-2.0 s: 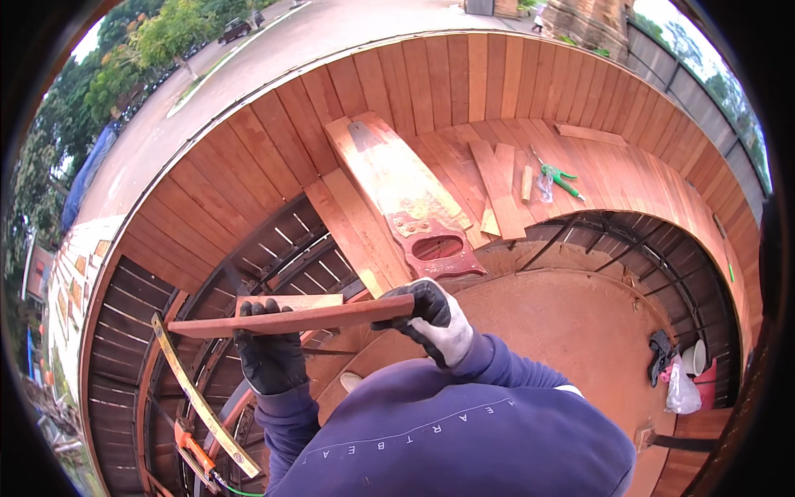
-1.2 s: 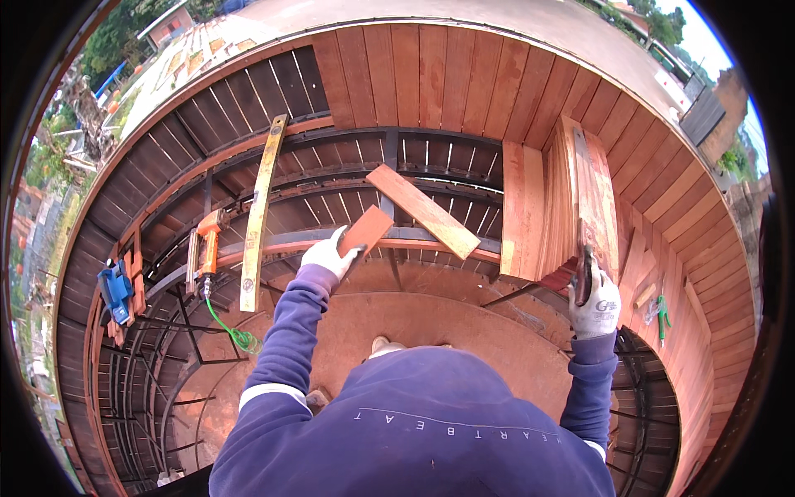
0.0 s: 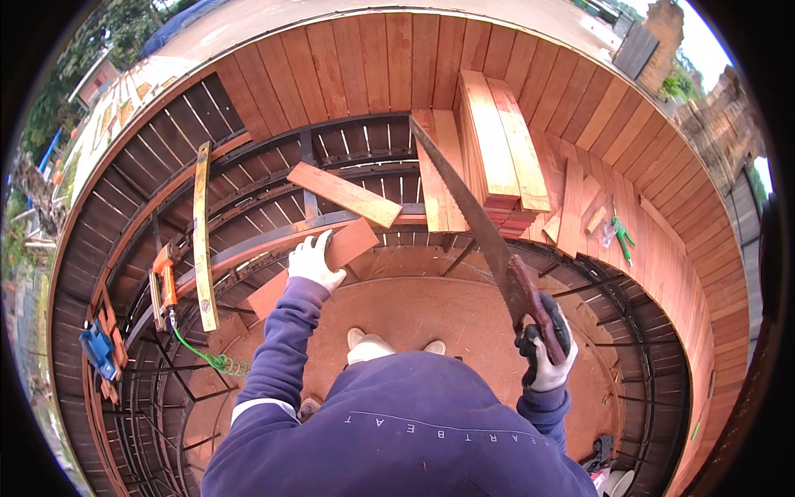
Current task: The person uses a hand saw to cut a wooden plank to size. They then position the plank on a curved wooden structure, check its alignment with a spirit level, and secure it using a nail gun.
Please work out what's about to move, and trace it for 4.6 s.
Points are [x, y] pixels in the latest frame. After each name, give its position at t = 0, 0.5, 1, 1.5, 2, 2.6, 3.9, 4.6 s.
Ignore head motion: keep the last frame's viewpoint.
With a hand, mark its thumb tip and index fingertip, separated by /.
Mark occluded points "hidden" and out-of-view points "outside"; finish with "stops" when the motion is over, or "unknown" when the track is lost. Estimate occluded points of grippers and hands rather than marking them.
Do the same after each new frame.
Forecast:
hand saw with dark red handle: [494, 248] [438, 270] [434, 278] [426, 287] [443, 260] [397, 239] [317, 241] [306, 250]
reddish-brown wooden plank: [313, 267] [291, 246] [302, 228] [317, 215] [316, 229] [315, 234] [269, 255] [259, 255]
left hand: [340, 272]/[326, 232] [320, 242]/[307, 206] [332, 232]/[324, 192] [342, 215]/[321, 185] [344, 231]/[337, 194] [357, 224]/[344, 196] [310, 250]/[296, 220] [307, 217]/[300, 220]
right hand: [531, 335]/[544, 299] [479, 334]/[485, 300] [468, 355]/[478, 322] [482, 353]/[487, 322] [488, 336]/[498, 304] [443, 303]/[448, 267] [367, 306]/[372, 271] [333, 325]/[337, 285]

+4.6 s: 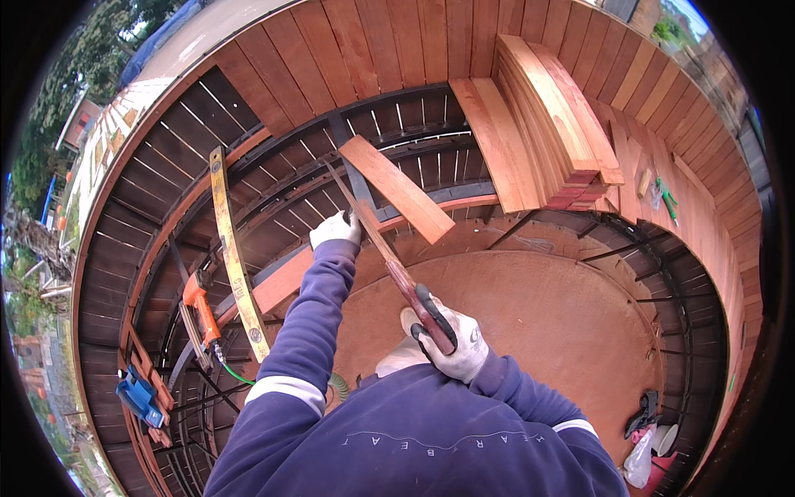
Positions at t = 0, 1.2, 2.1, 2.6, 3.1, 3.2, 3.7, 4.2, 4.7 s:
hand saw with dark red handle: [390, 258] [419, 293] [408, 278] [401, 265] [403, 258] [419, 282] [418, 275] stops
reddish-brown wooden plank: [304, 263] [300, 264] [298, 258] [300, 259] [315, 255] stops
right hand: [423, 334]/[424, 290] [451, 365]/[452, 325] [431, 355]/[434, 325] [431, 339]/[433, 302] [435, 328]/[440, 291] [453, 352]/[458, 315] [457, 346]/[457, 308] [463, 349]/[464, 311] [465, 346]/[466, 310]

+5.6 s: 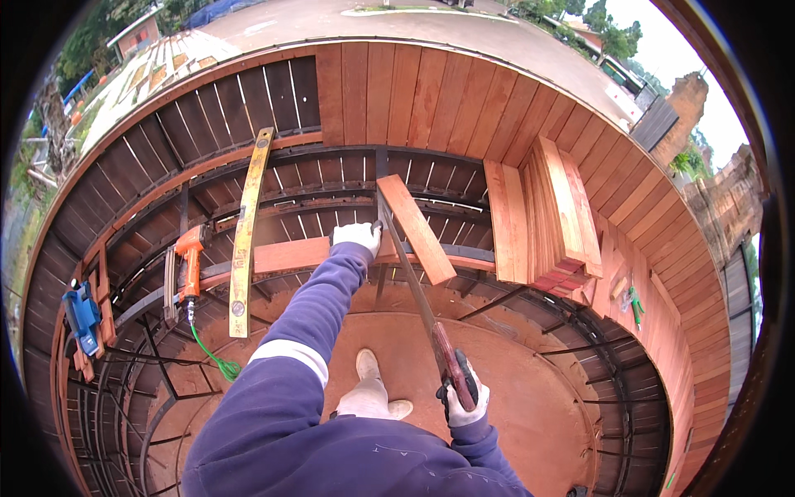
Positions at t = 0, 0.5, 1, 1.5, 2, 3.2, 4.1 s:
hand saw with dark red handle: [426, 313] [425, 333] [422, 331] [409, 290] [412, 301] [419, 290] [418, 298]
reddish-brown wooden plank: [324, 251] [320, 268] [319, 264] stops
left hand: [377, 225]/[366, 233] [376, 275]/[364, 237] [374, 267]/[360, 238] [374, 265]/[360, 237] [375, 265]/[358, 237] [381, 262]/[364, 234] [373, 265]/[355, 232]
right hand: [446, 385]/[455, 352] [448, 399]/[455, 367] [439, 403]/[451, 369] [430, 365]/[440, 333] [431, 376]/[443, 344] [437, 354]/[452, 326] [437, 360]/[443, 329]

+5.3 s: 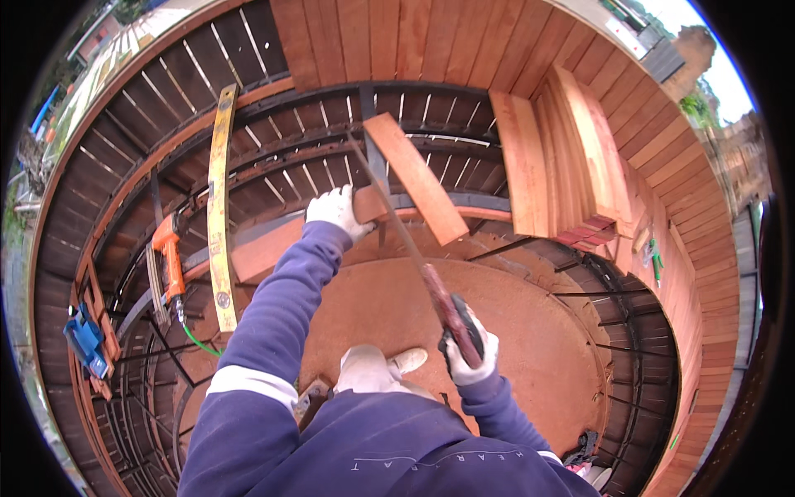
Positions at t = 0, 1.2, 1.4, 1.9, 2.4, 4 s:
hand saw with dark red handle: [417, 258] [406, 244] [433, 293] [437, 297] [432, 291] [423, 261]
right hand: [445, 336]/[450, 301] [431, 318]/[441, 282] [459, 365]/[466, 332] [465, 365]/[472, 328] [466, 366]/[471, 328] [448, 330]/[454, 294]

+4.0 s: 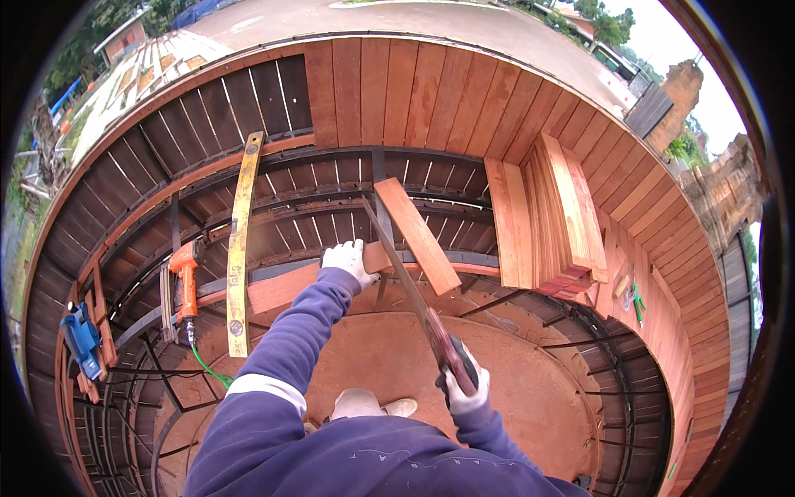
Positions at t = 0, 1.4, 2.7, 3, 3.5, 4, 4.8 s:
hand saw with dark red handle: [422, 308] [423, 331] [408, 290] [411, 286] [413, 287] [411, 290] [420, 325]
right hand: [441, 368]/[447, 337] [438, 387]/[449, 354] [432, 360]/[439, 329] [432, 353]/[438, 325] [434, 352]/[440, 323] [429, 358]/[437, 331] [440, 387]/[448, 357]

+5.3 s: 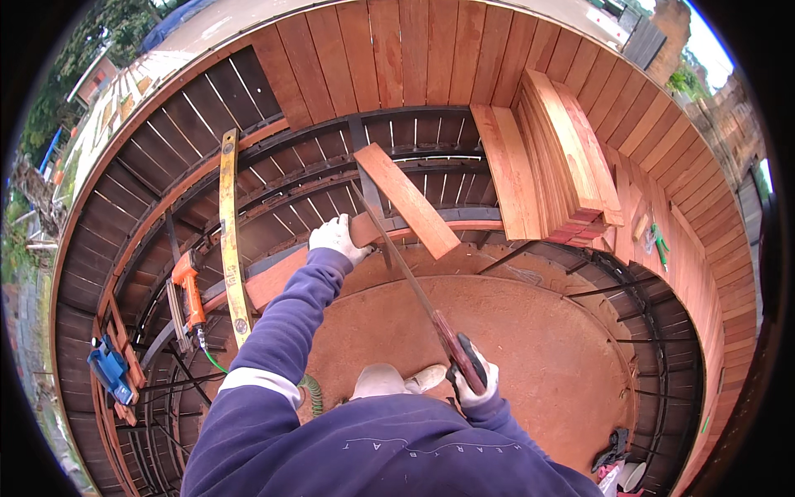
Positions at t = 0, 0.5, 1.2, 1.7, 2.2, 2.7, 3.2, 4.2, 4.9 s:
hand saw with dark red handle: [422, 298] [427, 309] [413, 276] [409, 271] [407, 263] [408, 260] [418, 281] [412, 273] [399, 257]
right hand: [455, 366]/[457, 334] [453, 376]/[455, 344] [442, 343]/[446, 311] [436, 340]/[441, 309] [438, 335]/[442, 305] [437, 330]/[442, 299] [448, 347]/[452, 314] [444, 338]/[447, 304] [433, 325]/[439, 291]

